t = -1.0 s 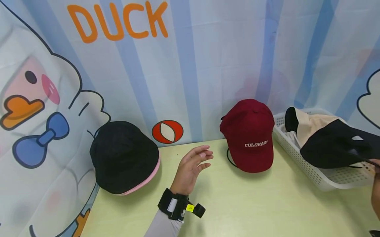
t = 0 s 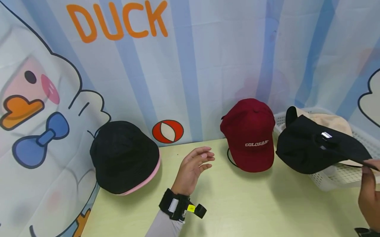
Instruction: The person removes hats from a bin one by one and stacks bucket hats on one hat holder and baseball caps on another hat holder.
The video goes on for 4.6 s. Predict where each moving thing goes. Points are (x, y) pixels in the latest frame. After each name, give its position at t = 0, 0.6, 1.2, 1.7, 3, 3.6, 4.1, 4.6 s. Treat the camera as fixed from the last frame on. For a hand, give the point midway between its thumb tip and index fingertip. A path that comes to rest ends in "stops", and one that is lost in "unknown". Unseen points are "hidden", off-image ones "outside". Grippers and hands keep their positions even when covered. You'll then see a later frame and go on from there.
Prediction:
black baseball cap with white R logo: hidden (302, 145) (289, 145) (277, 147) (238, 144) (233, 142) (232, 138) (234, 134)
left hand: (207, 149) (208, 150) (211, 151) (213, 152) (216, 152) stops

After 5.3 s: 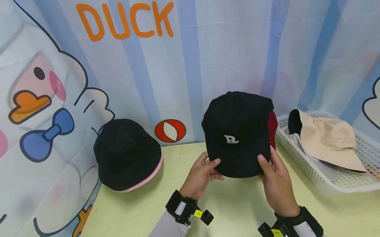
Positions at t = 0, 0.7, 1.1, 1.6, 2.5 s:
black baseball cap with white R logo: (237, 133) (236, 128) (238, 124) (243, 113) (248, 82)
left hand: (216, 152) (212, 149) (211, 146) (213, 136) (218, 108)
right hand: (255, 144) (254, 144) (255, 141) (260, 133) (267, 108)

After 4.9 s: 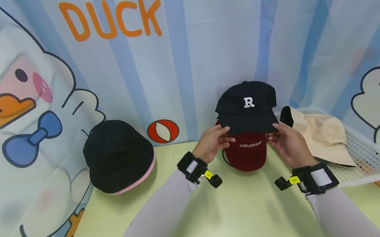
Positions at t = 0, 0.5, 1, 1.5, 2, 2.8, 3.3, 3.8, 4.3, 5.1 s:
black baseball cap with white R logo: (246, 108) (248, 117) (248, 123) (247, 128) (244, 132) (243, 135) stops
left hand: (225, 129) (226, 140) (229, 146) (228, 154) (228, 158) (227, 161) (226, 162) (227, 161) (223, 158) (214, 152)
right hand: (266, 125) (268, 132) (267, 141) (265, 148) (263, 152) (261, 155) (259, 156) (260, 157) (262, 152) (265, 145)

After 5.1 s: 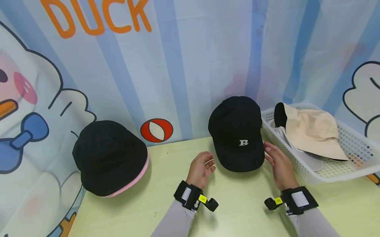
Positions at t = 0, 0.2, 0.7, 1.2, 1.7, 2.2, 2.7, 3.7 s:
right hand: (259, 142) (259, 141) (260, 134) (274, 130) (297, 126) (304, 120) (301, 118) (296, 129)

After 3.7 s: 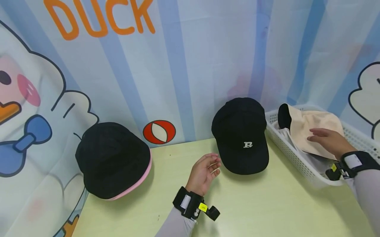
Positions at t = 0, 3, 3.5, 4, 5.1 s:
beige bucket hat with black lining: (310, 130) hidden hidden (310, 123) (306, 123)

